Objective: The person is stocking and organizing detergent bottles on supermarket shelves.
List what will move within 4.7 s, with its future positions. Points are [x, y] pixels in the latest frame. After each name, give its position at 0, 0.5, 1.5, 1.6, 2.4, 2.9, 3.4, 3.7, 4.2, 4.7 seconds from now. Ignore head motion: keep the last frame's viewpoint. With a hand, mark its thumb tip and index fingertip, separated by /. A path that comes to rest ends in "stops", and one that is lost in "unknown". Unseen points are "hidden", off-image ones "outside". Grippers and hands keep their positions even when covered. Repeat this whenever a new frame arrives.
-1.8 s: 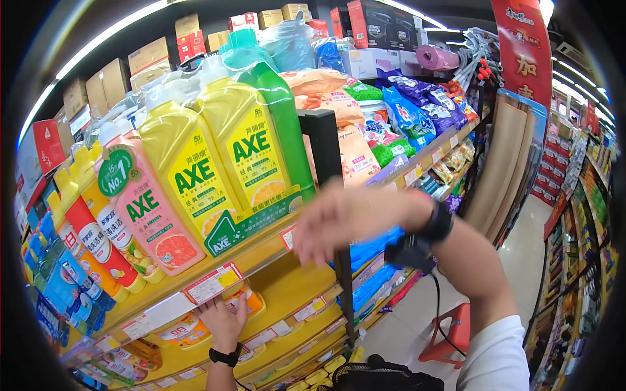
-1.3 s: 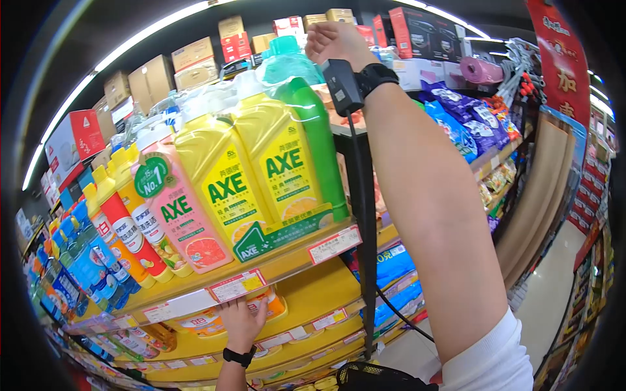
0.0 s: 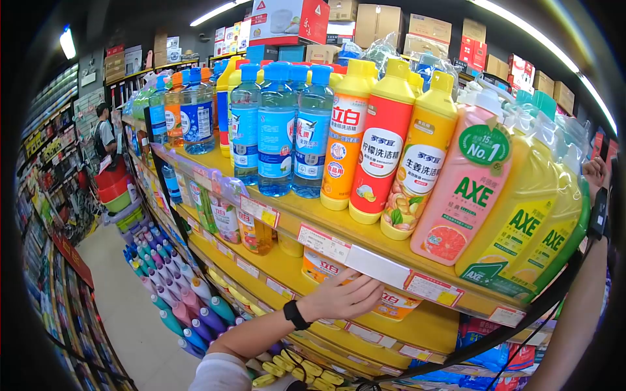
left hand: [373, 302]/[378, 291] [326, 255]/[318, 219] [341, 250]/[326, 217] [343, 251]/[326, 216] [344, 250]/[327, 217] [347, 251]/[327, 219] [341, 252]/[326, 218] [342, 250]/[324, 217] [340, 249]/[323, 216] [336, 244]/[319, 214]
right hand: [598, 158]/[600, 164] [585, 126]/[587, 133] [580, 158]/[578, 157] [578, 167]/[574, 161] [579, 135]/[577, 134] [582, 148]/[583, 149] [580, 168]/[578, 172] [577, 156]/[570, 158] [580, 131]/[577, 132] [555, 147]/[552, 154]

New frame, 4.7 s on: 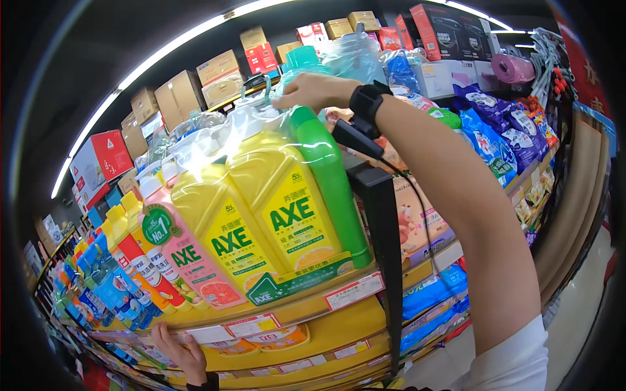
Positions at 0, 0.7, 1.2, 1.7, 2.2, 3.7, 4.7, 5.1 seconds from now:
yellow detergent jug with orange label: [279, 338] [279, 338] [279, 338] [279, 338] [279, 338] [279, 338] [300, 324] [333, 305]
left hand: [184, 334]/[162, 324] [186, 335]/[163, 325] [186, 335]/[164, 325] [188, 335]/[163, 325] [188, 334]/[163, 325] [269, 374]/[252, 362] stops
right hand: [274, 108]/[291, 110] [277, 126]/[286, 122] [180, 95]/[218, 88] [164, 178]/[205, 145] [164, 161]/[189, 148] [280, 337]/[292, 317] [302, 293]/[313, 278] [340, 268]/[346, 256]

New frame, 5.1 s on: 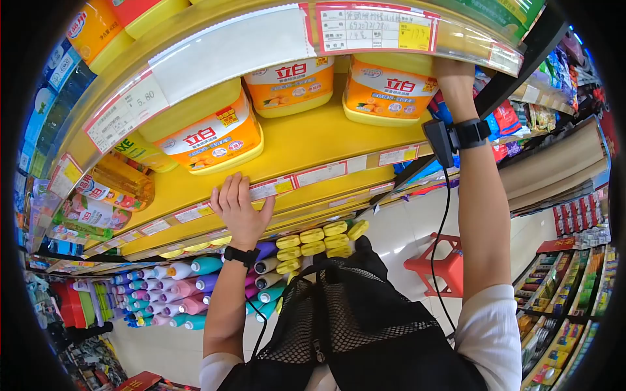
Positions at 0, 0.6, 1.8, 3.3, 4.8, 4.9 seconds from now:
yellow detergent jug with orange label: [205, 130] [205, 130] [206, 130] [206, 241] [221, 203] [221, 203]
yellow detergent jug with orange label: [391, 88] [371, 75] [370, 62] stops
left hand: [267, 193]/[246, 177] [274, 192]/[246, 176] [199, 150]/[189, 133] [199, 248]/[186, 230] [261, 289]/[259, 286] [270, 295]/[269, 292]
right hand: [427, 41]/[433, 33] [404, 30]/[416, 21] [279, 146]/[285, 98] [235, 240]/[219, 215] [385, 254]/[384, 246] [392, 264]/[392, 257]

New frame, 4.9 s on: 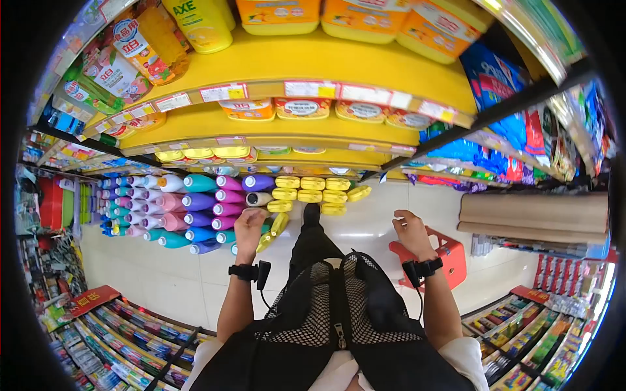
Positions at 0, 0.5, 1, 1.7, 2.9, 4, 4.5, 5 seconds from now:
left hand: [262, 215]/[261, 212] [293, 282]/[290, 279] [284, 299]/[282, 296] [215, 341]/[216, 341] [168, 353]/[170, 353] [84, 283]/[85, 285] [86, 262]/[85, 260] [93, 265]/[93, 266]
right hand: [395, 221]/[396, 214] [407, 297]/[408, 292] [395, 299]/[395, 293] [301, 325]/[302, 317] [188, 310]/[192, 307] [114, 263]/[116, 259] [127, 300]/[130, 299] [145, 325]/[148, 323]

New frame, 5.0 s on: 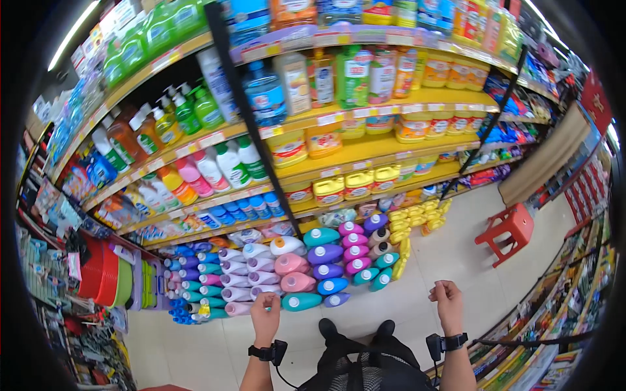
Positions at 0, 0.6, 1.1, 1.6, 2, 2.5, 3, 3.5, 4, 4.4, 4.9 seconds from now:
left hand: [278, 297]/[276, 298] [412, 282]/[404, 292] [456, 276]/[456, 274] [465, 249]/[467, 245] [476, 206]/[479, 201] [463, 186]/[465, 182] [471, 168]/[472, 161] [491, 169]/[488, 163] [483, 168]/[480, 162] [470, 158]/[467, 153] [472, 139]/[470, 132]
right hand: [439, 283]/[435, 285] [505, 305]/[501, 307] [508, 324]/[507, 323] [520, 313]/[522, 309] [542, 270]/[542, 261] [534, 234]/[534, 227] [527, 183]/[526, 184] [522, 177]/[521, 175] [518, 167]/[517, 168] [507, 150]/[506, 151] [498, 124]/[497, 124]

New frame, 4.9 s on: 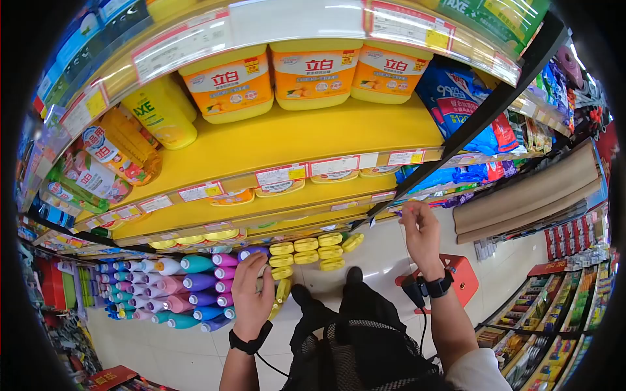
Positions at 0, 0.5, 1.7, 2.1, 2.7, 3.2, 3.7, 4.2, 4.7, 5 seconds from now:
yellow detergent jug with orange label: [389, 73] [389, 73] [391, 93] [280, 109] [201, 118] [208, 111] stops
yellow detergent jug with red label: [379, 172] hidden hidden hidden hidden hidden hidden hidden [350, 195] [355, 203]
left hand: [268, 271]/[265, 259] [342, 200]/[334, 163] [340, 189]/[314, 152] [277, 166]/[219, 134] [222, 159]/[193, 145] [221, 161]/[195, 149] [239, 183]/[218, 164] [269, 238]/[251, 220] [311, 231]/[302, 207] [327, 232]/[316, 198]
right hand: [405, 211]/[404, 206] [428, 100]/[428, 89] [409, 93]/[409, 62] [302, 117]/[312, 94] [233, 107]/[222, 82] [392, 178]/[390, 168] [366, 187]/[368, 178] [347, 161]/[347, 150] [371, 200]/[368, 194] [378, 216]/[372, 209]

